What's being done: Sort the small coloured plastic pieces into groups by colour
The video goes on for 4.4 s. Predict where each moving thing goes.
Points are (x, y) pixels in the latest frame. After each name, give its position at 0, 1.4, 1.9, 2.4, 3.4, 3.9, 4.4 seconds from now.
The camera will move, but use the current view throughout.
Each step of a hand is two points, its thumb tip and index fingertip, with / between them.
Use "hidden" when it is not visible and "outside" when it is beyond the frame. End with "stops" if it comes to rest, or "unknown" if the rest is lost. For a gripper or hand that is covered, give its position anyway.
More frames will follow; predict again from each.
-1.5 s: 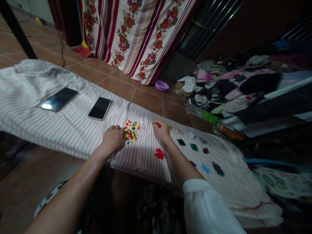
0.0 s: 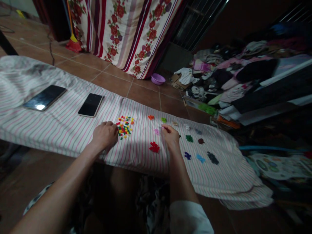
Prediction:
small pink plastic piece: (161, 128) (153, 129) (153, 130) hidden hidden hidden hidden
small orange plastic piece: hidden hidden hidden hidden (133, 122) (133, 121) (151, 117)
right hand: (164, 129)/(162, 126) (152, 131)/(150, 127) (153, 132)/(150, 128) (153, 129)/(151, 126) (136, 123)/(132, 122) (134, 122)/(131, 121) (154, 119)/(151, 117)

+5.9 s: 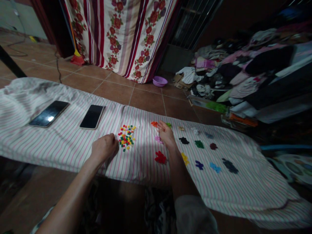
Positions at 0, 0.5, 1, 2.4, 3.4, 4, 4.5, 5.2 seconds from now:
right hand: (159, 128)/(158, 120) (162, 129)/(158, 126) (149, 128)/(144, 124) (150, 130)/(146, 128) (202, 136)/(204, 134) (199, 136)/(201, 132) (200, 135)/(201, 130) (156, 131)/(152, 128)

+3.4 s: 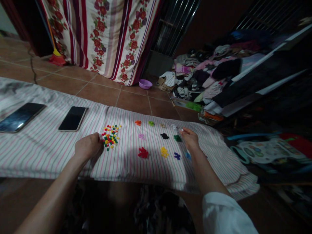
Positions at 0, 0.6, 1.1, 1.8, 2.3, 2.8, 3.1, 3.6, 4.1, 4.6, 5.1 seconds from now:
small yellow plastic piece: hidden hidden hidden (121, 126) (121, 126) (121, 125) (131, 123) (146, 125) (149, 125) (166, 141) (164, 148)
right hand: (179, 130)/(180, 129) (177, 131)/(178, 127) (178, 130)/(179, 126) (139, 128)/(135, 127) (122, 127)/(118, 126) (123, 127)/(119, 126) (132, 125)/(129, 123) (146, 128)/(145, 125) (149, 128)/(148, 126) (167, 144)/(163, 142) (167, 154)/(163, 148)

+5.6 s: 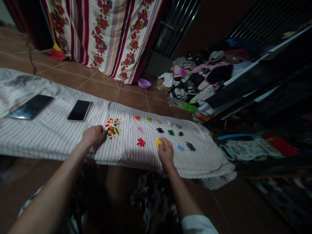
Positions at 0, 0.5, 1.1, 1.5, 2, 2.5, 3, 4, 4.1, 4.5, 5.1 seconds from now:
small yellow plastic piece: hidden hidden hidden (119, 129) (121, 128) (156, 131) (158, 139) hidden hidden hidden hidden
left hand: (106, 130)/(101, 132) (104, 131)/(102, 131) (103, 135)/(103, 128) (102, 133)/(100, 126) (101, 133)/(101, 128) (100, 135)/(101, 130) stops
right hand: (162, 144)/(159, 138) (141, 135)/(137, 131) (121, 130)/(118, 129) (121, 130)/(118, 129) (124, 131)/(121, 130) (157, 134)/(153, 132) (161, 142)/(157, 139) (156, 143)/(152, 140) stops

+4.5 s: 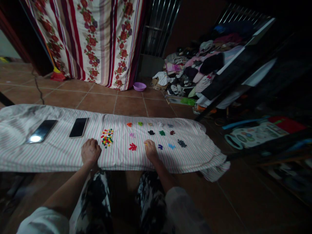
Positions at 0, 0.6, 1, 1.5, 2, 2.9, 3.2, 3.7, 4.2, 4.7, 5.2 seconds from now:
cluster of black plastic pieces: (151, 133) (151, 133) (151, 133) (151, 131) (144, 134) stops
cluster of dark green plastic pieces: (162, 133) (162, 133) (162, 133) (162, 133) (162, 133) (162, 133) (162, 133) (162, 133) (158, 133) (154, 134) (155, 134)
right hand: (147, 145)/(143, 144) (147, 145)/(144, 143) (152, 134)/(150, 132) (148, 132)/(148, 130) (143, 134)/(141, 134) (148, 135)/(149, 132) (148, 137)/(146, 132) (162, 131)/(165, 130) (157, 132)/(158, 132) (154, 133)/(154, 133) (155, 131)/(155, 133)

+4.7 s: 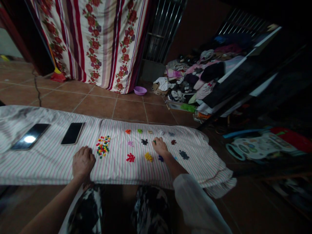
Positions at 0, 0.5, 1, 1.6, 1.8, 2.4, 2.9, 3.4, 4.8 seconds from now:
cluster of brown plastic pieces: (174, 142) (174, 142) (174, 142) (174, 142) (174, 142) (174, 142) (174, 142) (173, 143) (167, 142)
right hand: (153, 141)/(154, 141) (155, 140)/(155, 142) (161, 143)/(157, 141) (154, 147)/(157, 140) (152, 146)/(156, 139) (153, 142)/(154, 140) (160, 138)/(158, 140) (174, 140)/(173, 143) (171, 143)/(165, 140)

